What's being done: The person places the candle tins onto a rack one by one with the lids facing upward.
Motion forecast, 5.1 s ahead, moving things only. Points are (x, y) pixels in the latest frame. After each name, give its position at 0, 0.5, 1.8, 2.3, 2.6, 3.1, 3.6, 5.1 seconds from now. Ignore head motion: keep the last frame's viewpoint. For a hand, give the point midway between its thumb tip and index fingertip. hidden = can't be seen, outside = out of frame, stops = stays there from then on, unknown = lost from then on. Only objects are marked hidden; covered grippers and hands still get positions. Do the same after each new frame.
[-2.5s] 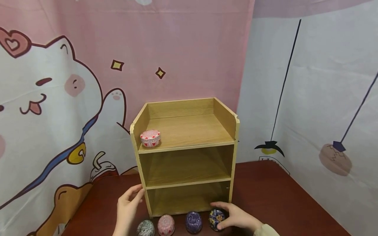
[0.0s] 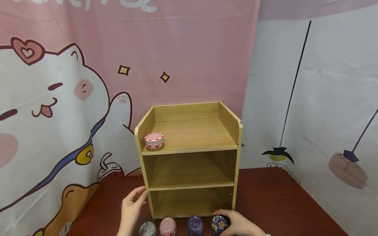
dark blue floral candle tin: (220, 225) (221, 225) (221, 224) (222, 221) (224, 220) (225, 218) (225, 216) (222, 209)
right hand: (220, 224) (220, 224) (221, 226) (222, 223) (224, 222) (225, 219) (225, 218) (223, 212)

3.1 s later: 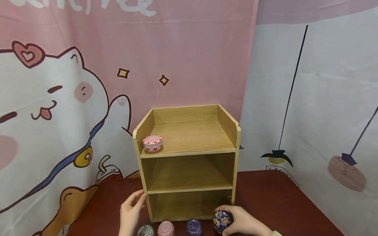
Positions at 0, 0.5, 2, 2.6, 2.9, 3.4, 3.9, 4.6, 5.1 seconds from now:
dark blue floral candle tin: (223, 221) (223, 219) (220, 212) (218, 211) (218, 210) (217, 208) (217, 206) (216, 203) (214, 201)
right hand: (223, 222) (223, 221) (221, 215) (221, 212) (220, 211) (219, 210) (219, 208) (218, 204) (216, 202)

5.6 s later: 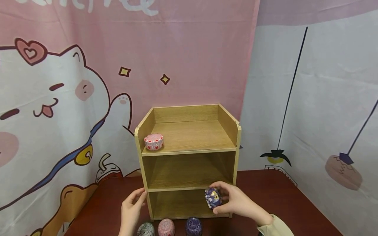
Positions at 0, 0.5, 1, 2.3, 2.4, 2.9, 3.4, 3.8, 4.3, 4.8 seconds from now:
dark blue floral candle tin: (214, 198) (213, 196) (213, 194) (211, 192) stops
right hand: (215, 199) (215, 197) (214, 195) (212, 190) stops

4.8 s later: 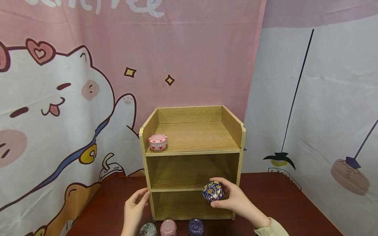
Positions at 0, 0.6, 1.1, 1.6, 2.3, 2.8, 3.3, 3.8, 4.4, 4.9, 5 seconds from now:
dark blue floral candle tin: (213, 191) (212, 189) (209, 186) (207, 183) (204, 177) (202, 171) (200, 162) (195, 148) (188, 139) (183, 136) (183, 135)
right hand: (214, 192) (214, 189) (211, 186) (209, 183) (206, 176) (204, 170) (202, 162) (197, 148) (190, 138) (186, 135) (185, 135)

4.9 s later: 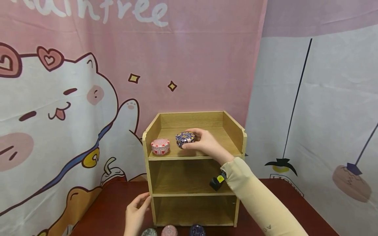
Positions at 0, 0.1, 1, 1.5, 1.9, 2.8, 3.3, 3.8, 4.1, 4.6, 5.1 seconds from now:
dark blue floral candle tin: (185, 140) (185, 140) (183, 142) (182, 144) (182, 144) (180, 145) stops

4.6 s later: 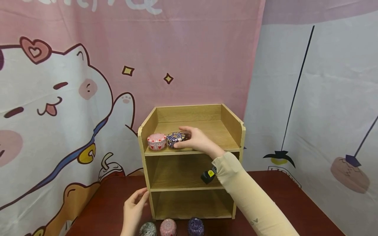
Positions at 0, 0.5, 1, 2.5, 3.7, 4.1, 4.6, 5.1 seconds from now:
right hand: (181, 136) (193, 141) (205, 175) (198, 226) (196, 229) (196, 230) (197, 227) (199, 225)

